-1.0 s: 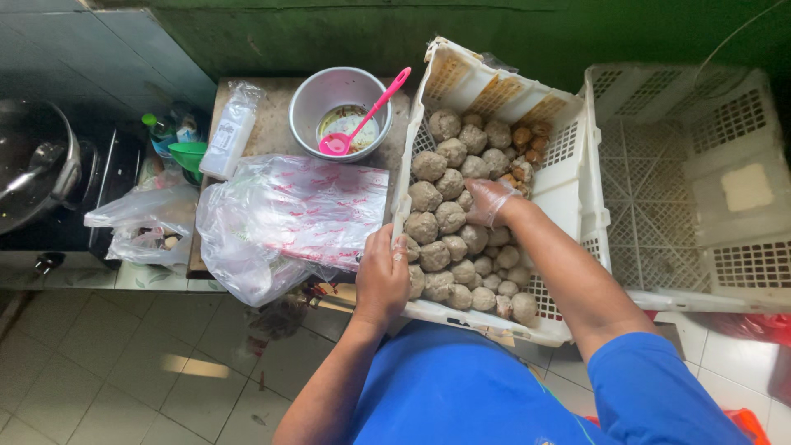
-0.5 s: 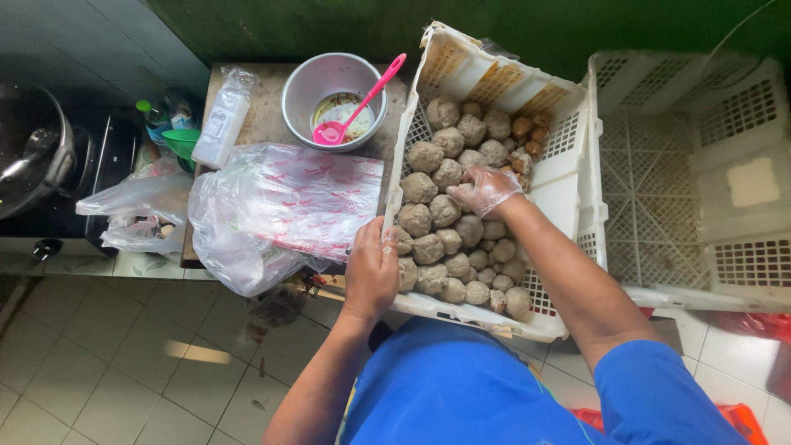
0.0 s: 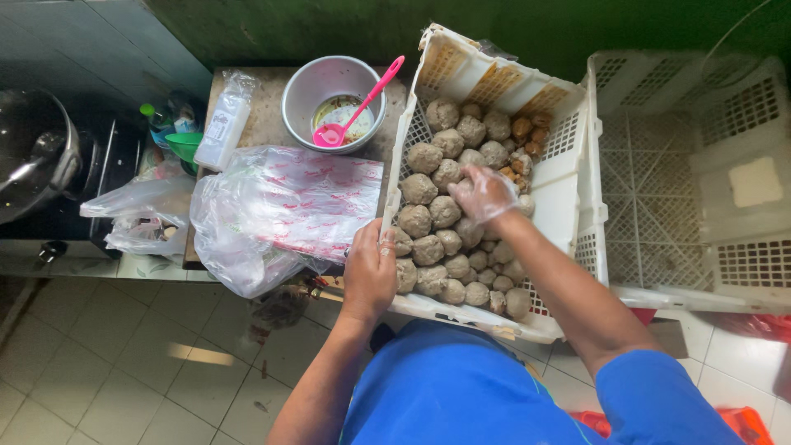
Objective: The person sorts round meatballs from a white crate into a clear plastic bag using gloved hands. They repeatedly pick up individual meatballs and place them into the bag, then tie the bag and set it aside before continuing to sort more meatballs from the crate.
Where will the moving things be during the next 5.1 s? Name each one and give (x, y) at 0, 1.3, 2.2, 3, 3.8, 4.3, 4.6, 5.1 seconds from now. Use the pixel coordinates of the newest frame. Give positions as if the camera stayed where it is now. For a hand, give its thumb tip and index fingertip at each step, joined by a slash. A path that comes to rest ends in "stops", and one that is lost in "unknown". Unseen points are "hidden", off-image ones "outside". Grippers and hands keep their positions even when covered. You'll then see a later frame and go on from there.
right hand: (444, 193)/(462, 171) (480, 218)/(484, 190) (474, 242)/(478, 232) (477, 242)/(462, 226) (463, 260)/(464, 227) (332, 116)/(324, 113) (337, 128)/(326, 117) (470, 216)/(464, 208)

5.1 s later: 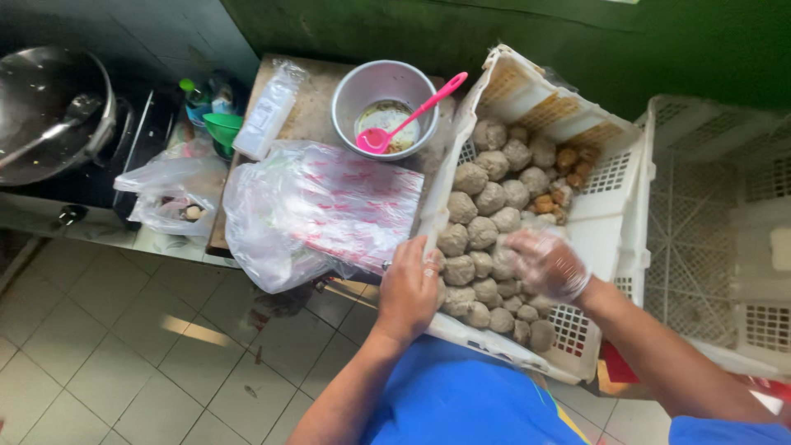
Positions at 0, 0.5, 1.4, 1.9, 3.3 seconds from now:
large grey meatball: (506, 220) (506, 220) (482, 223) (476, 207) hidden
right hand: (510, 248)/(503, 238) (479, 308)/(481, 258) (499, 251)/(480, 223) (481, 235)/(471, 208) (488, 205)/(486, 186)

